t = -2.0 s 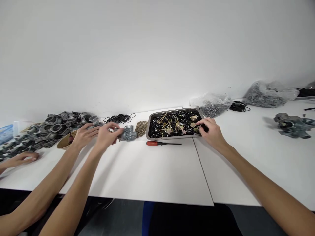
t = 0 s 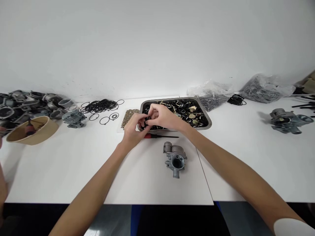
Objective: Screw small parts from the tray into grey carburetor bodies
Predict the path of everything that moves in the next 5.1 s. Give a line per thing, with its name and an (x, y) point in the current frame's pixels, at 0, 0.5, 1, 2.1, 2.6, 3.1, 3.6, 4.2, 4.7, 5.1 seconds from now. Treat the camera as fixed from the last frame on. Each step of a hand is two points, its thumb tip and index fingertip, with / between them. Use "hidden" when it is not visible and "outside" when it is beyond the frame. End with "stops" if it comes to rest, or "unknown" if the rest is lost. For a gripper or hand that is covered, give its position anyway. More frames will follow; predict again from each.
brass shaft with black lever: (147, 121) (145, 118) (145, 117) (146, 118) (148, 121) (150, 119) (151, 120) (150, 119) (150, 117) (152, 158)
left hand: (151, 125)/(149, 117) (148, 121)/(148, 115) (146, 117)/(145, 115) (150, 121)/(145, 111) (153, 125)/(149, 113) (154, 124)/(150, 114) (154, 127)/(152, 114) (154, 125)/(152, 116) (150, 119)/(150, 116) (147, 152)/(144, 159)
right hand: (146, 123)/(150, 117) (174, 114)/(172, 112) (177, 116)/(177, 116) (160, 105)/(165, 109) (148, 114)/(152, 118) (154, 109)/(158, 115) (153, 117)/(156, 119) (153, 119)/(151, 117) (157, 112)/(157, 112) (164, 142)/(160, 147)

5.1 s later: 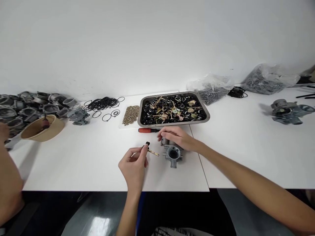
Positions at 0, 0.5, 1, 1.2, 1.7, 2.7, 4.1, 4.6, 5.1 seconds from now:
red-handled screwdriver: (152, 130) (152, 130) (152, 130) (152, 130) (152, 130) (103, 107) (110, 114) stops
brass shaft with black lever: (151, 150) (157, 149) (169, 154) (168, 154) stops
round brass plate: hidden hidden hidden hidden hidden hidden (176, 123) (175, 149) (174, 154)
left hand: (146, 145)/(144, 152) (152, 142)/(150, 150) (162, 153)/(163, 156) (161, 152)/(161, 152) (146, 141)/(147, 137) (97, 94)/(99, 101) (106, 103)/(104, 109) (108, 103)/(106, 109) (108, 103)/(106, 109)
right hand: (162, 135)/(159, 140) (165, 129)/(162, 142) (165, 128)/(162, 141) (165, 128)/(162, 142) (168, 124)/(163, 133) (171, 120)/(167, 130) (174, 121)/(174, 121) (176, 147)/(173, 148) (175, 153)/(170, 156)

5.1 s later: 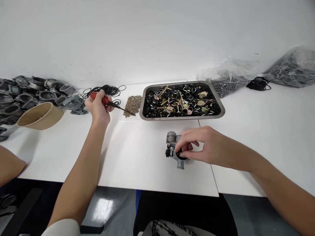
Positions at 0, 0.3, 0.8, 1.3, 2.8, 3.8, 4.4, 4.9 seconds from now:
red-handled screwdriver: (110, 103) (110, 102) (108, 102) (105, 101) (134, 110) (133, 110) (142, 82) (139, 94)
left hand: (105, 91)/(103, 98) (104, 91)/(103, 98) (103, 89)/(102, 97) (98, 88)/(96, 96) (121, 89)/(127, 101) (116, 88)/(126, 100) (128, 39)/(145, 67) (106, 48)/(115, 68)
right hand: (183, 154)/(177, 157) (180, 155)/(175, 151) (179, 153)/(171, 153) (180, 151)/(169, 145) (170, 135)/(171, 128) (171, 132)/(172, 133) (177, 133)/(177, 131) (179, 173)/(165, 153)

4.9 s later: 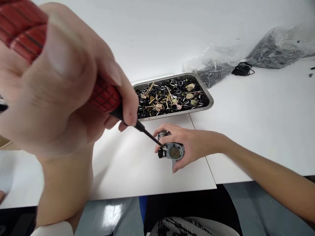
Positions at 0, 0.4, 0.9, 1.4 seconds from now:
red-handled screwdriver: (106, 98) (146, 108) (155, 113) (157, 109)

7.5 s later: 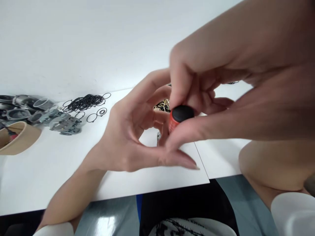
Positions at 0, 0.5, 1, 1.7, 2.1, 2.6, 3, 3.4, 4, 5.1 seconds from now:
grey carburetor body: (160, 138) (160, 138) (160, 138) (179, 149) (186, 144) (222, 126) (285, 94) stops
grey carburetor body: (65, 123) (65, 123) (65, 123) (65, 123) (65, 123) (65, 123) (65, 123) (67, 130) (184, 150) (181, 149)
red-handled screwdriver: hidden (185, 131) (176, 127) (172, 139) (142, 114) (143, 135) (140, 127) stops

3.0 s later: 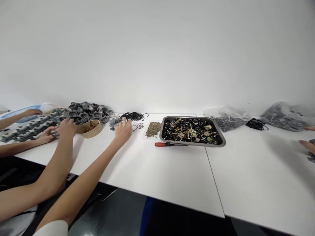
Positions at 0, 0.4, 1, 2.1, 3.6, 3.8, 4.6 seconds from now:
grey carburetor body: (117, 124) (126, 131) (201, 171) (200, 171) (200, 172) (197, 171) (197, 170)
brass shaft with black lever: hidden hidden hidden hidden (182, 166) (180, 166) (192, 170)
left hand: (137, 124)/(133, 126) (131, 128)/(125, 128) (198, 172)/(195, 162) (161, 127)/(166, 127) (182, 167)/(178, 165) (180, 166)/(176, 164) (187, 169)/(187, 168)

